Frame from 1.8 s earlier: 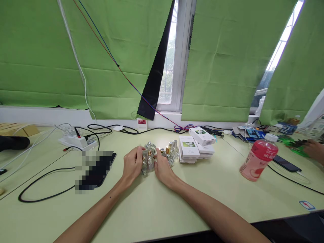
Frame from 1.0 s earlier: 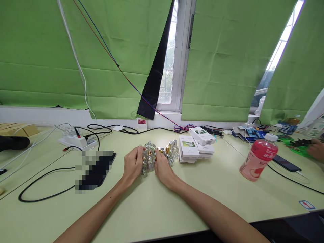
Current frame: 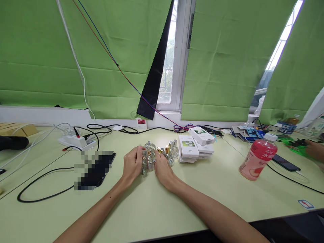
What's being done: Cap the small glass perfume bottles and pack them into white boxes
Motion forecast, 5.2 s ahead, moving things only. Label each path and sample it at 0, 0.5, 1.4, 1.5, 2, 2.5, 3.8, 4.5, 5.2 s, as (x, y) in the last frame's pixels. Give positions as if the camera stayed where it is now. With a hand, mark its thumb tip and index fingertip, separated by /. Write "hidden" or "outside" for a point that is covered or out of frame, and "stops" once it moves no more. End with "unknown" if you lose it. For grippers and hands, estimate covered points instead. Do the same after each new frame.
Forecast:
left hand: (141, 147)/(146, 153) (141, 147)/(145, 153) (140, 147)/(145, 154) (141, 146)/(144, 153) (138, 159)/(143, 153) (141, 172)/(148, 153) (149, 161)/(140, 153) (150, 164)/(144, 158) (153, 162)/(148, 160)
right hand: (158, 164)/(151, 154) (159, 165)/(151, 155) (160, 171)/(149, 162) (160, 171)/(150, 160) (158, 164)/(151, 160) (161, 168)/(149, 161) (157, 158)/(151, 153) (159, 155)/(153, 155) (160, 155)/(152, 150)

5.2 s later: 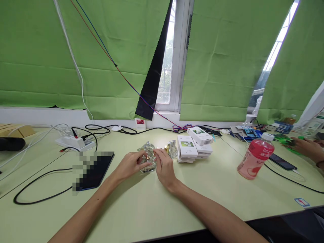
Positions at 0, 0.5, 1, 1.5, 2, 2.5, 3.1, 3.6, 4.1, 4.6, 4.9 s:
left hand: (151, 162)/(146, 161) (151, 162)/(147, 160) (150, 161)/(147, 161) (150, 161)/(144, 161) (150, 159)/(146, 157) (148, 157)/(148, 157) (149, 157)/(149, 157) (148, 157)/(147, 158) stops
right hand: (158, 156)/(151, 151) (154, 160)/(145, 151) (153, 161)/(143, 151) (152, 162)/(143, 152) (154, 161)/(145, 152) stops

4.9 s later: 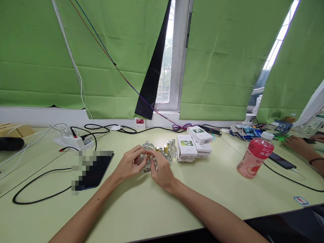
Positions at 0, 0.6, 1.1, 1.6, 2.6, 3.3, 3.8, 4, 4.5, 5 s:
left hand: (146, 157)/(149, 157) (148, 158)/(149, 158) (149, 158)/(146, 163) (150, 157)/(148, 162) (150, 157)/(147, 163) (151, 156)/(145, 164) (151, 156)/(147, 162) (151, 156)/(148, 162) (151, 156)/(148, 162) (151, 156)/(149, 159)

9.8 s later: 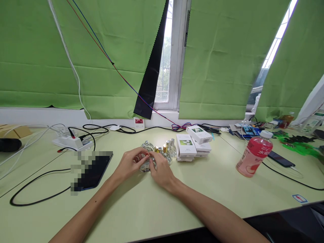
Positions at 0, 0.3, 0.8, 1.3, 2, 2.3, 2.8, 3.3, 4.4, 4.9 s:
left hand: (149, 156)/(148, 156) (150, 156)/(148, 156) (150, 156)/(149, 155) (150, 157)/(149, 155) (149, 166)/(136, 168) (148, 166)/(134, 169) (148, 166)/(134, 171) (149, 168)/(132, 172) (146, 173)/(134, 175) (147, 173)/(134, 174)
right hand: (151, 160)/(146, 153) (151, 160)/(146, 153) (151, 160)/(146, 153) (152, 160)/(146, 153) (158, 156)/(152, 149) (157, 157)/(154, 152) (157, 159)/(155, 153) (157, 159)/(154, 156) (160, 153)/(158, 146) (161, 153)/(159, 149)

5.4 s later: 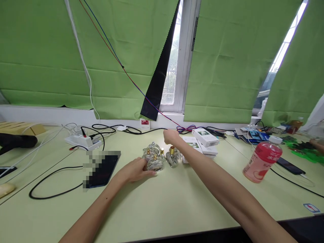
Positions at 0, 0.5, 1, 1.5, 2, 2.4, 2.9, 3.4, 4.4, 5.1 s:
gold perfume cap: (162, 145) (160, 138) (166, 144) (166, 148) (171, 149) (167, 149) (163, 151) (160, 154) stops
right hand: (165, 143)/(164, 137) (159, 139)/(159, 140) (170, 147)/(166, 138) (171, 152)/(163, 146) (169, 150)/(168, 149) (166, 151)/(167, 151) (161, 154)/(163, 153) (159, 157)/(160, 155) stops

